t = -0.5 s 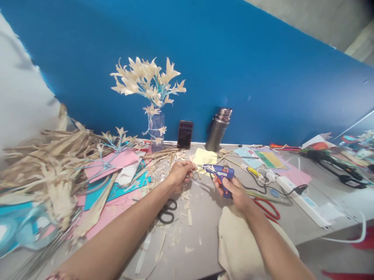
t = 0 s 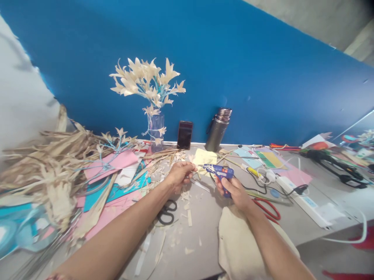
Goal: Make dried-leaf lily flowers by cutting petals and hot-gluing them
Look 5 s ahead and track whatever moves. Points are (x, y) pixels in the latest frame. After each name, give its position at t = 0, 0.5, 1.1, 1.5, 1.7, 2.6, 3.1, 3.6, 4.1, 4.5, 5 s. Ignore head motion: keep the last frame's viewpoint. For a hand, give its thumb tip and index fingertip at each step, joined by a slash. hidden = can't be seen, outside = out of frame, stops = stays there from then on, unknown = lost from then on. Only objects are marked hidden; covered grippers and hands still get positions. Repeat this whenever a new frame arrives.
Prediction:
blue hot glue gun: (221, 172) (220, 173) (224, 169) (219, 168) (218, 167) (218, 168) (216, 167) (216, 166) (219, 167) (220, 166) (223, 169)
small dried-leaf flower piece: (195, 169) (194, 167) (200, 168) (216, 180) (212, 176) (210, 177) (208, 176) (208, 175) (211, 178) (214, 180) (216, 184)
long white glue stick: (226, 156) (226, 156) (226, 156) (226, 156) (226, 156) (227, 154) (299, 187) (314, 209) (293, 209) (293, 212) (287, 213)
left hand: (197, 167)/(194, 169) (197, 167)/(194, 169) (203, 168)/(198, 170) (220, 182)/(218, 181) (217, 178)/(212, 179) (215, 181)/(208, 181) (214, 175)/(208, 179) (212, 176)/(208, 177) (215, 179)/(209, 181) (218, 183)/(213, 184) (223, 186)/(215, 189)
right hand: (222, 179)/(216, 183) (220, 180)/(218, 187) (222, 176)/(215, 174) (223, 171)/(210, 168) (225, 169)/(219, 166) (226, 148)/(228, 148) (310, 190)/(294, 186) (284, 184)/(277, 176) (264, 187)/(251, 182) (266, 192)/(255, 187) (261, 192)/(251, 187)

